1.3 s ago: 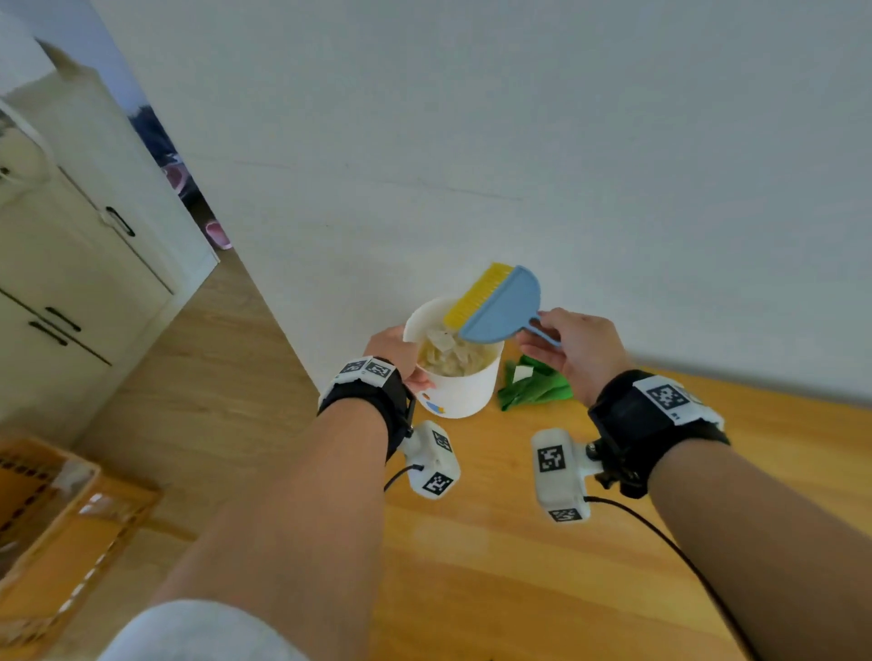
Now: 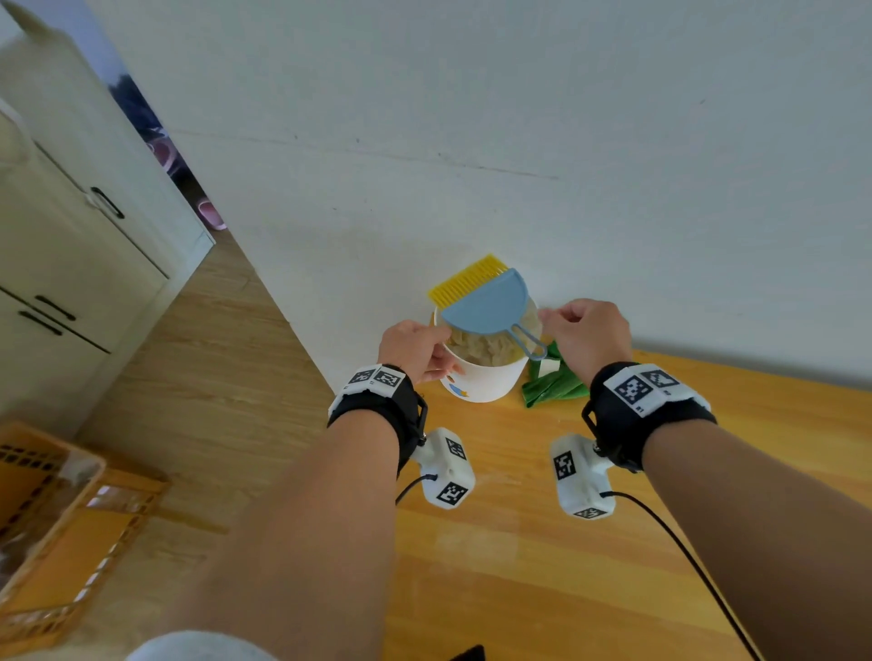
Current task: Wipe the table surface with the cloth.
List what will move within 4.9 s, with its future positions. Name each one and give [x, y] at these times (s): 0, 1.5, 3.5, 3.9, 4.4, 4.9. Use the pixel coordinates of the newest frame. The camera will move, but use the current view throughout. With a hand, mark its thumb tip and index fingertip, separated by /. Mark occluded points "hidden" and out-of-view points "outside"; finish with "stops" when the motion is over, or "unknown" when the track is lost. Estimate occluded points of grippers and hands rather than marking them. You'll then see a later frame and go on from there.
green cloth with white tag: [552, 380] [541, 427] [540, 574] [385, 534] [512, 632] [419, 649]
left hand: [446, 336]/[440, 341] [407, 443]/[414, 445] [346, 553]/[348, 568] [355, 572]/[355, 571] [337, 603]/[360, 567] [330, 656]/[350, 622]
right hand: [543, 307]/[547, 328] [543, 450]/[539, 415] [562, 569]/[532, 559] [412, 520]/[382, 512] [543, 601]/[508, 623] [452, 623]/[410, 631]

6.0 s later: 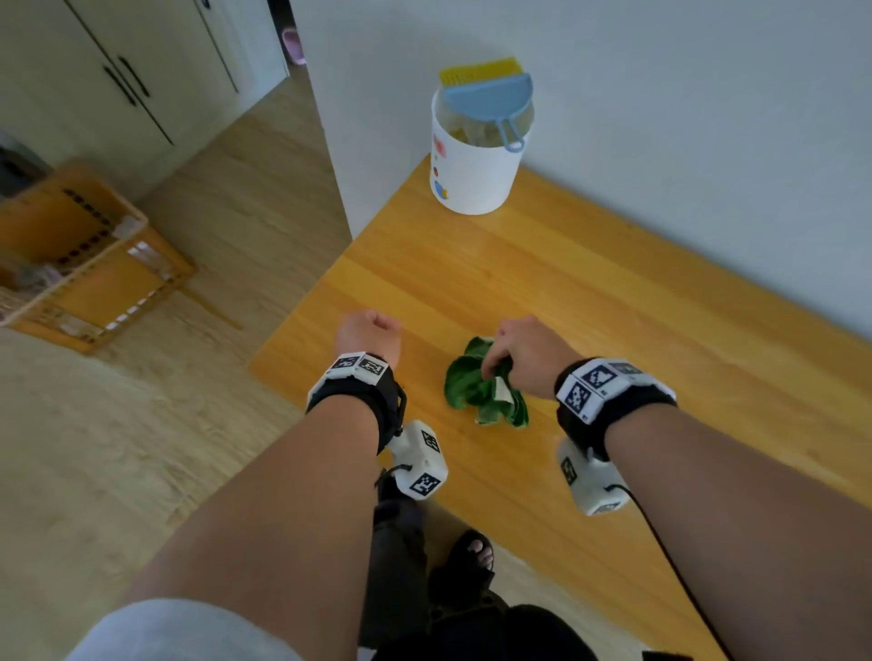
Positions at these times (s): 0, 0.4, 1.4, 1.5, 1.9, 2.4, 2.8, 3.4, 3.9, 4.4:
green cloth with white tag: [485, 386] [457, 314] [564, 322] [537, 284] [530, 288] [630, 401] [663, 326] [664, 267] [658, 317] [648, 412]
left hand: [381, 325]/[393, 321] [399, 289]/[413, 285] [477, 303]/[495, 304] [471, 287]/[490, 289] [471, 265]/[477, 275] [533, 310]/[539, 322] [552, 300]/[561, 310] [565, 251]/[569, 258] [584, 283]/[590, 291] [617, 308]/[622, 316]
right hand: [520, 362]/[485, 375] [486, 307]/[454, 316] [605, 311]/[559, 314] [575, 276]/[533, 279] [565, 294]/[530, 290] [662, 405]/[626, 405] [711, 333]/[666, 311] [664, 286]/[679, 263] [668, 337]/[661, 312] [682, 423]/[654, 406]

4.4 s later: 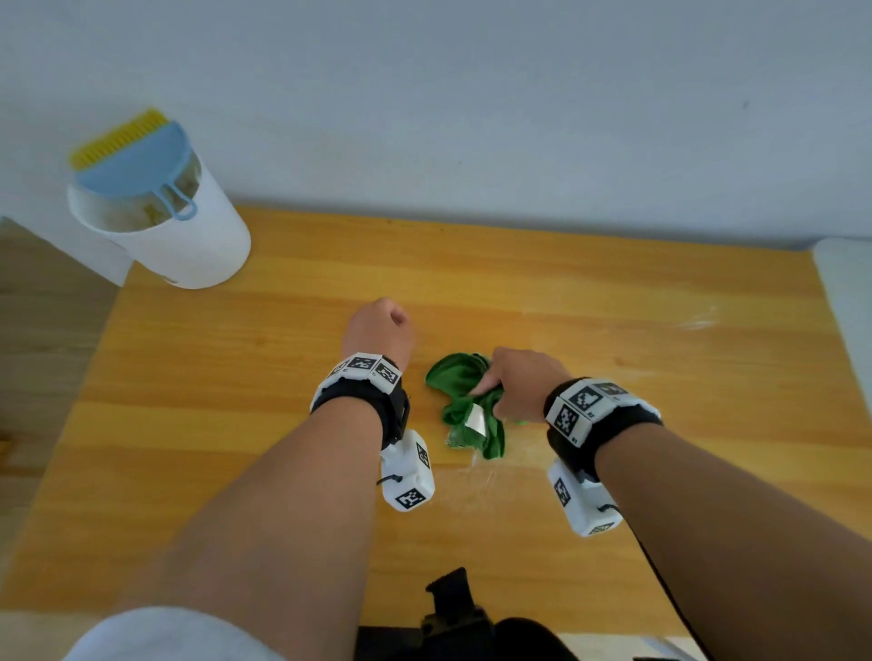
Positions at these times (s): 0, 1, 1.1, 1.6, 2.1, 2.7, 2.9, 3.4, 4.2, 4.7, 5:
green cloth with white tag: [467, 402] [606, 287] [578, 290] [521, 380] [620, 352] [647, 357] [743, 348] [778, 317] [672, 297] [658, 276] [566, 346]
left hand: [397, 316]/[406, 321] [431, 296]/[439, 300] [431, 297]/[439, 302] [447, 311]/[467, 312] [453, 312]/[471, 315] [496, 291]/[516, 295] [517, 291]/[534, 294] [544, 279]/[550, 288] [510, 274]/[512, 279] [491, 280]/[497, 286] [501, 281]/[507, 286]
right hand: [498, 398]/[472, 392] [611, 299]/[613, 275] [588, 303]/[580, 277] [555, 380]/[526, 361] [623, 372]/[633, 333] [656, 355]/[653, 332] [754, 347]/[751, 330] [787, 327]/[786, 329] [687, 293]/[680, 280] [660, 294]/[666, 266] [585, 361]/[560, 334]

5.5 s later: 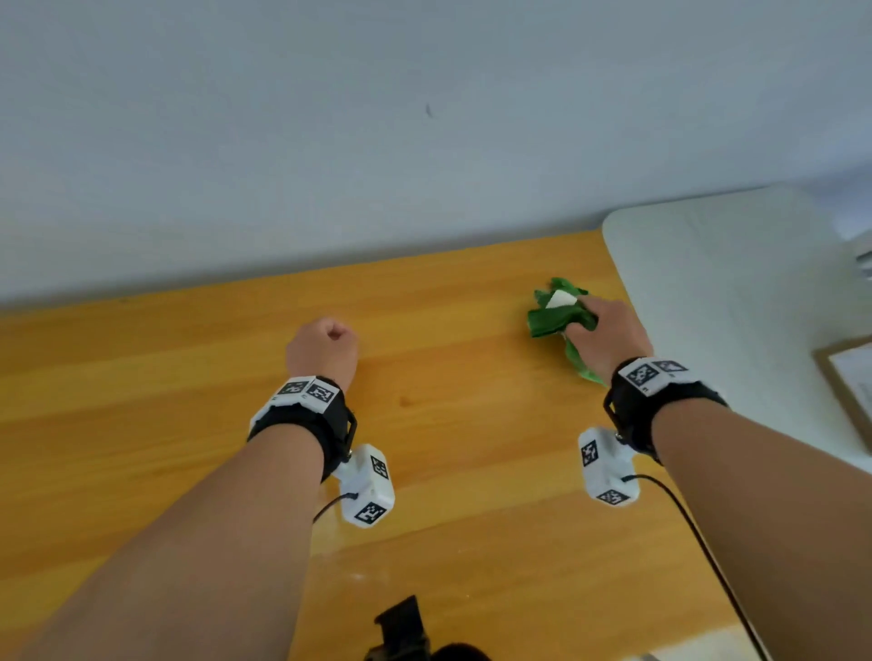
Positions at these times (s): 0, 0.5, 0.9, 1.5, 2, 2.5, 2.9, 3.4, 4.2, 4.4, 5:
green cloth with white tag: [563, 319] [583, 331] [470, 350] [280, 490] [584, 433] [548, 424] [404, 491] [667, 508] [394, 487] [336, 519] [397, 493]
left hand: [342, 334]/[357, 336] [355, 344]/[372, 344] [272, 384]/[288, 387] [171, 474]/[193, 474] [330, 441]/[341, 449] [306, 441]/[321, 446] [278, 462]/[299, 462] [397, 438]/[409, 443] [190, 515]/[213, 515] [145, 543]/[172, 538] [98, 557]/[119, 559]
right hand: [569, 324]/[570, 298] [586, 352]/[598, 318] [478, 375]/[482, 331] [294, 491]/[274, 455] [599, 449]/[601, 402] [544, 450]/[569, 406] [420, 498]/[403, 452] [665, 526]/[680, 494] [388, 516]/[405, 456] [338, 532]/[342, 476] [388, 519]/[409, 464]

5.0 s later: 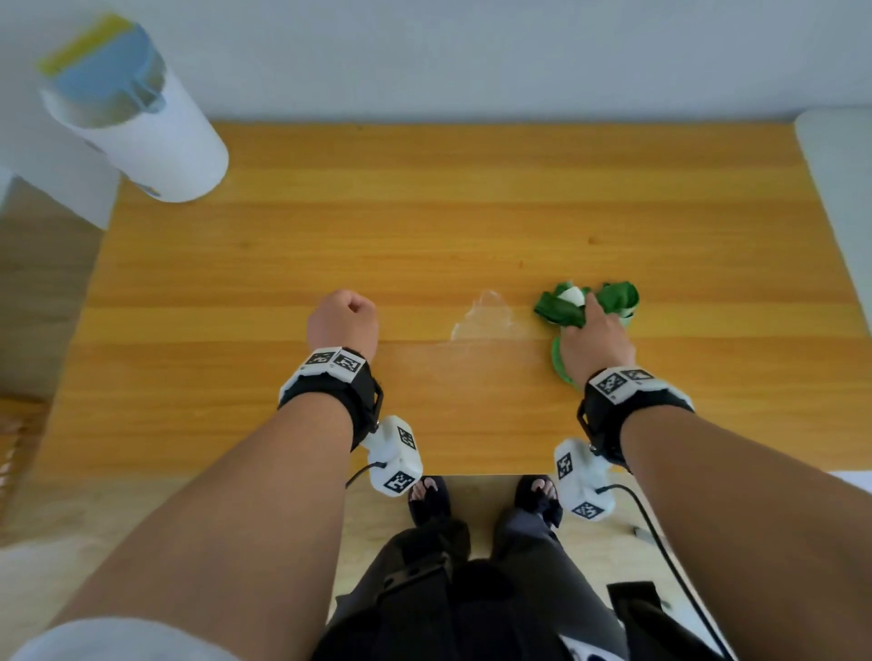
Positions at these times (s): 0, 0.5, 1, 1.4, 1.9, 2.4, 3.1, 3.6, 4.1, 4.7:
green cloth with white tag: [580, 309] [584, 264] [422, 262] [285, 336] [360, 399] [431, 352] [458, 335] [523, 278] [517, 308] [511, 347]
left hand: [356, 299]/[368, 307] [319, 302]/[331, 310] [273, 313]/[293, 316] [210, 359]/[231, 363] [257, 371]/[276, 364] [332, 353]/[351, 348] [348, 306]/[367, 307] [358, 304]/[377, 302] [372, 290]/[392, 288] [384, 315]/[405, 311]
right hand: [574, 325]/[592, 290] [581, 284]/[596, 253] [452, 258]/[415, 251] [314, 334]/[281, 348] [389, 378]/[368, 412] [470, 321]/[432, 355] [476, 342]/[457, 323] [529, 287]/[526, 268] [533, 303]/[512, 290] [529, 352]/[508, 331]

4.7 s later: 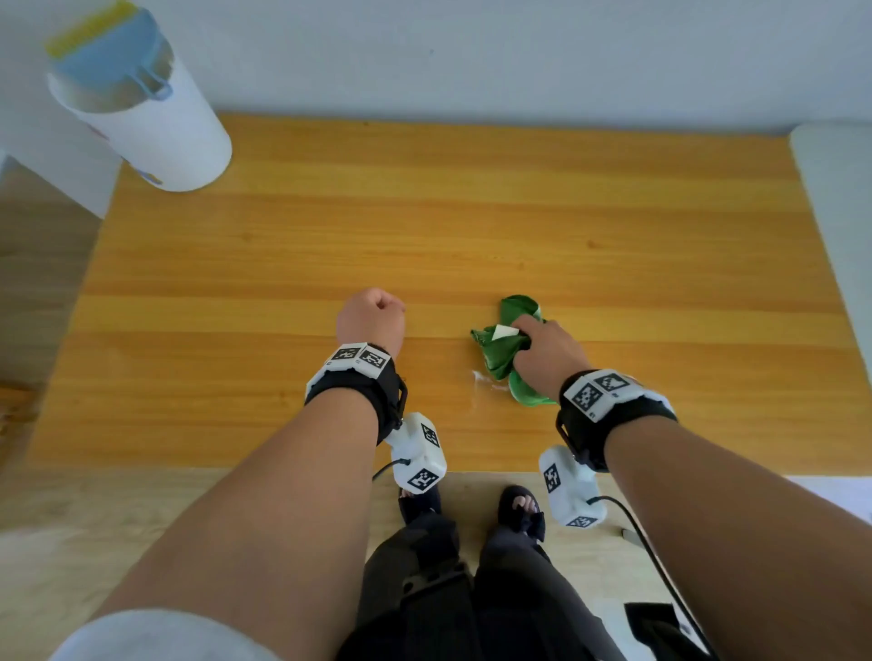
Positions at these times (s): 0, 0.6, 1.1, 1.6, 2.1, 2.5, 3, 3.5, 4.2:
green cloth with white tag: [508, 346] [512, 333] [465, 513] [463, 425] [417, 465] [429, 405] [404, 492] [368, 372] [360, 178]
left hand: [384, 310]/[405, 306] [375, 381]/[393, 376] [359, 426]/[385, 416] [330, 447]/[349, 443] [309, 449]/[332, 443] [295, 448]/[313, 448] [296, 420]/[322, 424] [345, 415]/[330, 335] [326, 190]/[327, 184]
right hand: [526, 351]/[505, 331] [516, 360]/[514, 328] [493, 486]/[460, 490] [490, 452]/[469, 417] [448, 452]/[418, 433] [463, 442]/[444, 398] [439, 465]/[407, 469] [377, 370]/[365, 342] [380, 169]/[363, 145]

